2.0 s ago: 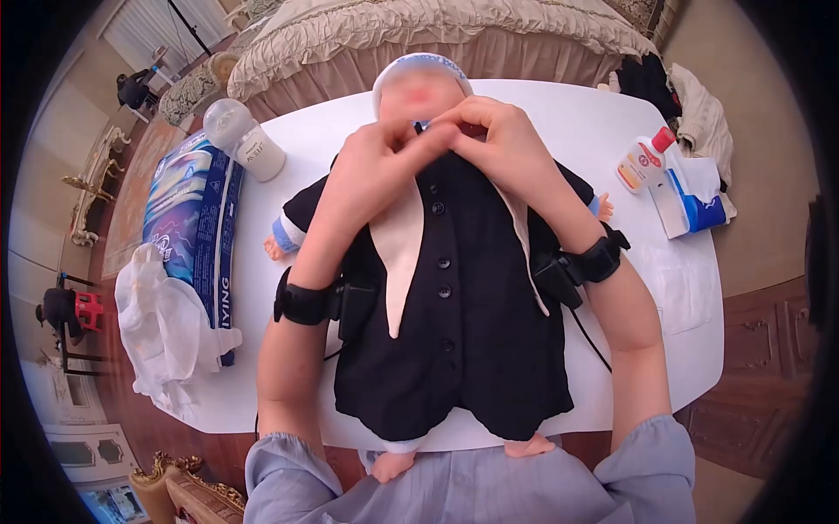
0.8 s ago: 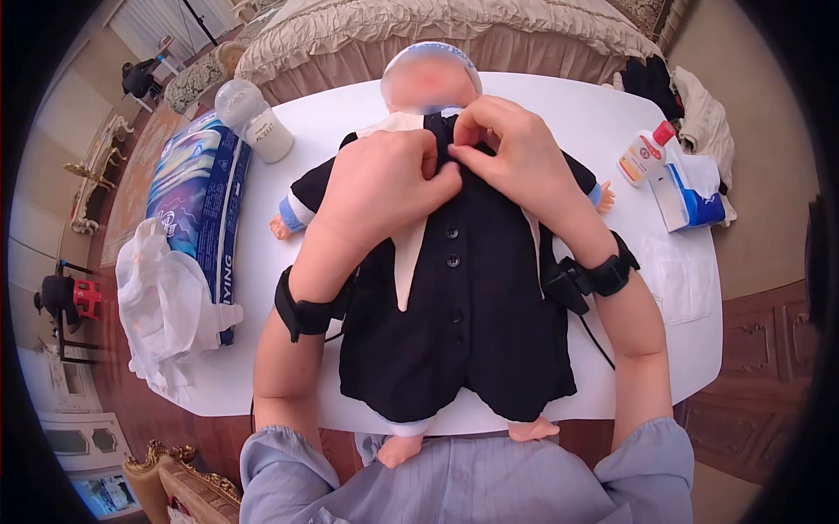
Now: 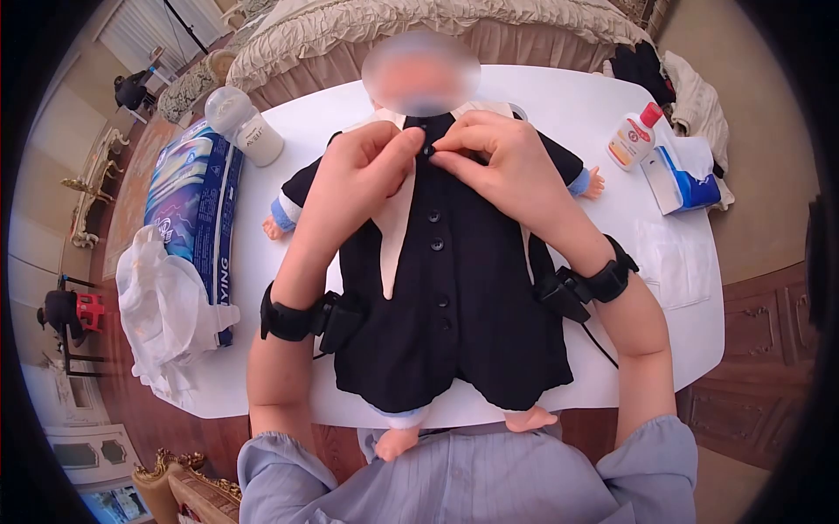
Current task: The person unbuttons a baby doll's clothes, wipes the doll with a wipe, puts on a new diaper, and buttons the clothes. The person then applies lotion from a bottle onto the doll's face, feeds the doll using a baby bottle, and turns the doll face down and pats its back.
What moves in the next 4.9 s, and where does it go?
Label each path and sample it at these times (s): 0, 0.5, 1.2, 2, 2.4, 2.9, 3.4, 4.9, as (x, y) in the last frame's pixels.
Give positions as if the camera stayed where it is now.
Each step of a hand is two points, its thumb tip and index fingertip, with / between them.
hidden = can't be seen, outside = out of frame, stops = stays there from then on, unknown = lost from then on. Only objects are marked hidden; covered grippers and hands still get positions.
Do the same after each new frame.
black buttoned doll outfit: (446, 255) (446, 256) (448, 258) (450, 261) (448, 272) (452, 269) (449, 285) (457, 289)
left hand: (419, 143)/(409, 169) (430, 180)/(408, 191) (426, 184)/(407, 195) (441, 188)/(401, 205) (435, 224)/(409, 231) (431, 209)/(406, 236) (436, 259)/(421, 267) (445, 294)/(426, 294)
right hand: (443, 159)/(448, 152) (449, 183)/(446, 171) (452, 179)/(439, 169) (456, 181)/(454, 170) (451, 231)/(448, 209) (459, 221)/(465, 212) (459, 270)/(465, 251) (481, 305)/(487, 288)

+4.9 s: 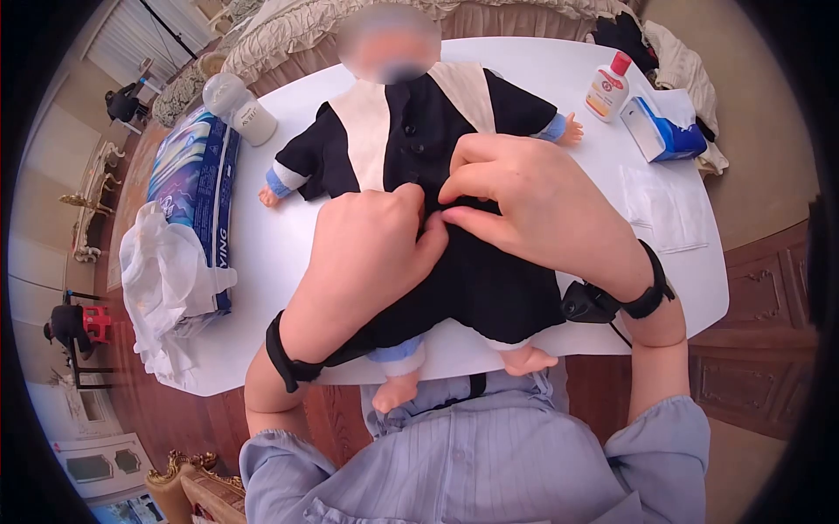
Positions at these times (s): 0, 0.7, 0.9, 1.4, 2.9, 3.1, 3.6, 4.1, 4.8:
black buttoned doll outfit: (443, 229) (438, 233) (436, 232) (422, 223) (548, 212) stops
left hand: (426, 220)/(408, 222) (411, 221)/(389, 233) (445, 257)/(407, 252) (400, 268)/(398, 265) (310, 173)/(303, 195) (333, 163)/(342, 186) (326, 171)/(337, 185) (390, 111)/(385, 93) (431, 144)/(394, 112)
right hand: (456, 218)/(462, 203) (441, 227)/(448, 215) (442, 226)/(452, 214) (447, 269)/(443, 251) (507, 98)/(507, 79) (369, 139)/(371, 113) (333, 148)/(354, 142) (462, 115)/(485, 117) (457, 127)/(470, 125)

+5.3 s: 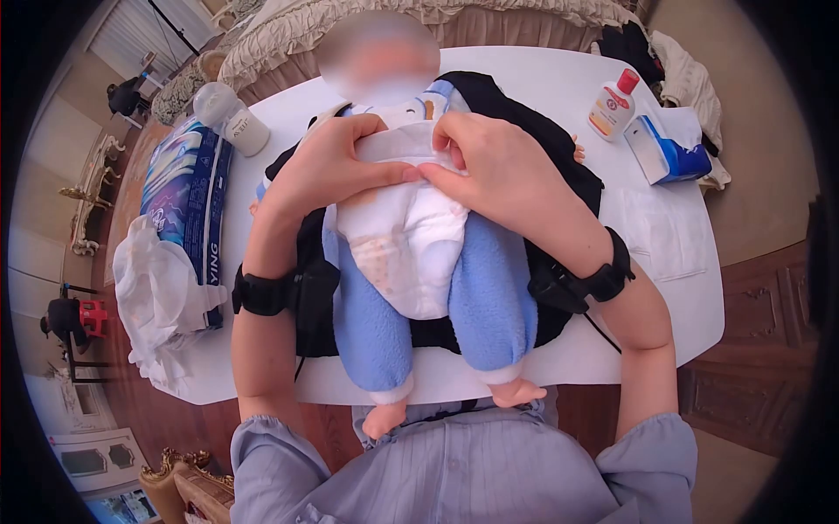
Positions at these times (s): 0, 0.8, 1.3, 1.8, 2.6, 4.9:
baby doll: (417, 203) (417, 203) (401, 221) (413, 211) (386, 169) (415, 194)
white diaper with orange print: (406, 223) (419, 283) (457, 347) (524, 405) (503, 373) (697, 10)
left hand: (411, 175)/(385, 154) (390, 381)/(395, 365) (447, 442)/(445, 427) (462, 430)/(478, 405) (464, 436)/(475, 413) (421, 447)/(435, 453)
right hand: (440, 157)/(452, 149) (523, 340)/(507, 333) (502, 387)/(516, 388) (396, 398)/(389, 384) (332, 398)/(289, 380) unknown

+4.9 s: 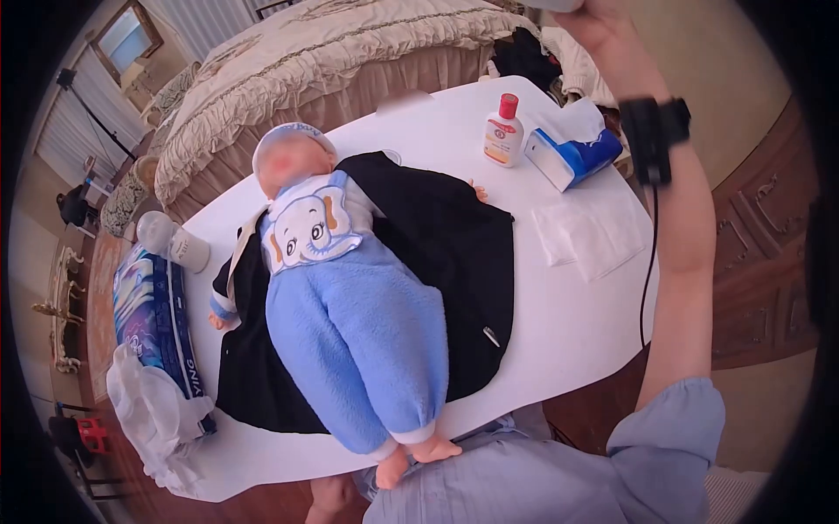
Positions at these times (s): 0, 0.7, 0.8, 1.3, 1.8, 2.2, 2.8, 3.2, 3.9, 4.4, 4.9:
white diaper with orange print: (551, 4) (465, 99) stops
white wipe: (586, 233) (586, 233) (586, 233) (586, 233) (571, 231) (572, 227) (495, 294) (498, 290) (516, 280) (493, 276) (499, 232)
left hand: (413, 492)/(426, 494) (396, 459)/(401, 473) (395, 459)/(398, 470) (401, 454)/(404, 468) (398, 441)/(401, 449) (409, 415)/(413, 418) (382, 404)/(394, 398) (362, 426)/(375, 415) (360, 432)/(402, 413) (406, 438)/(430, 409) (341, 485)/(362, 435)
right hand: outside (518, 77)/(519, 79) (533, 73)/(536, 77) (590, 202)/(602, 190) (592, 253)/(600, 242) (609, 226)/(618, 233) (525, 325)/(501, 316) (522, 321)/(497, 309) (535, 275)/(532, 242) (499, 280)/(495, 249) (494, 267)/(490, 231)

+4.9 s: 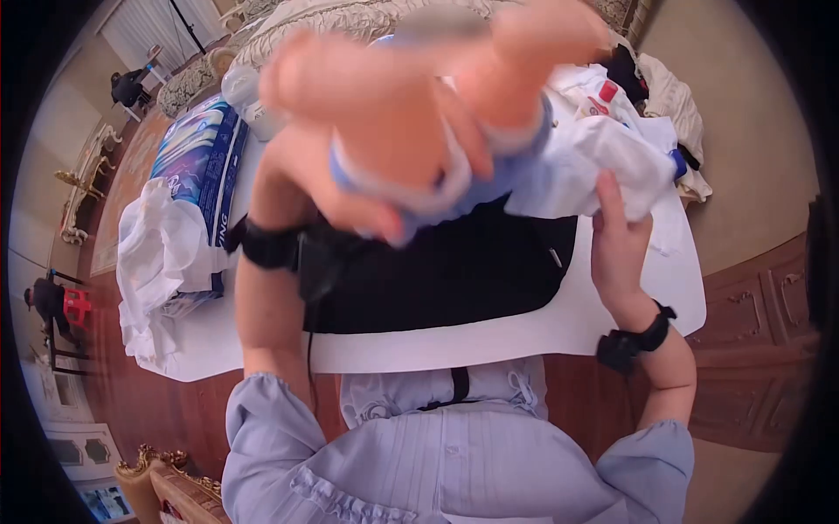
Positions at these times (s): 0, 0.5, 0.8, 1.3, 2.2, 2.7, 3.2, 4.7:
baby doll: (446, 151) (427, 140) (429, 141) (443, 135) (434, 145) (432, 147) (433, 140) (419, 165)
white wipe: (593, 168) (450, 214) (456, 218) (460, 228) (512, 155) (477, 175) (432, 219) (459, 231)
left hand: (446, 293)/(491, 238) (286, 109)/(415, 56) (307, 113)/(427, 58) (307, 129)/(435, 48) (346, 105)/(421, 50) (337, 106)/(407, 47) (339, 104)/(400, 46) (355, 92)/(418, 59)
right hand: (587, 187)/(587, 161) (473, 216)/(443, 196) (478, 221)/(451, 203) (483, 222)/(452, 204) (533, 136)/(538, 119) (500, 168)/(477, 170) (475, 213)/(453, 207) (494, 230)/(466, 219)

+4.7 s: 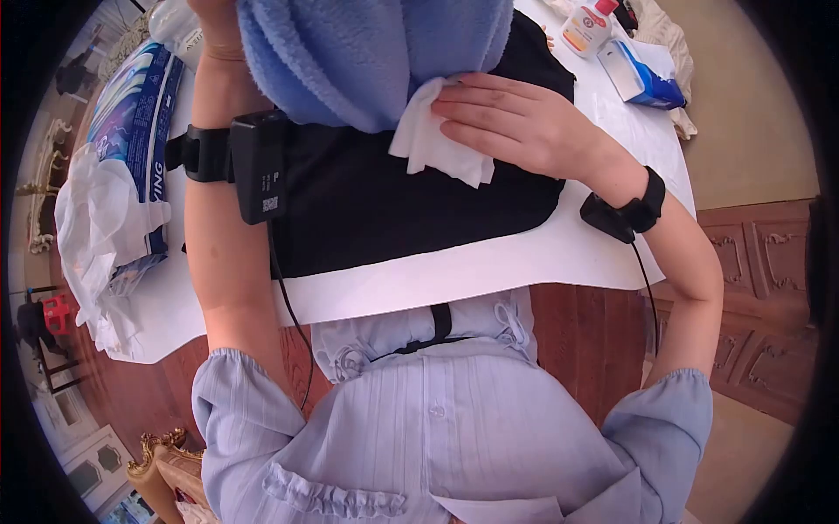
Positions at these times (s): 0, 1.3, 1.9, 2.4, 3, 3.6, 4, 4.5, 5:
baby doll: (380, 59) (375, 85) (358, 95) (358, 95) (358, 95) (358, 95) (358, 95) (358, 95) (379, 80)
plain white diaper: (107, 223) (107, 223) (107, 223) (90, 198) (260, 148) (308, 195) (343, 181) (271, 281) (299, 281)
left hand: outside (423, 325)/(463, 291) (99, 264)/(74, 264) unknown
right hand: (481, 133)/(446, 118) outside (428, 182)/(362, 157) (273, 333)/(269, 268) (366, 272)/(359, 255) (263, 12)/(318, 54) (68, 209)/(188, 131) (495, 179)/(417, 169) (449, 297)/(405, 286)

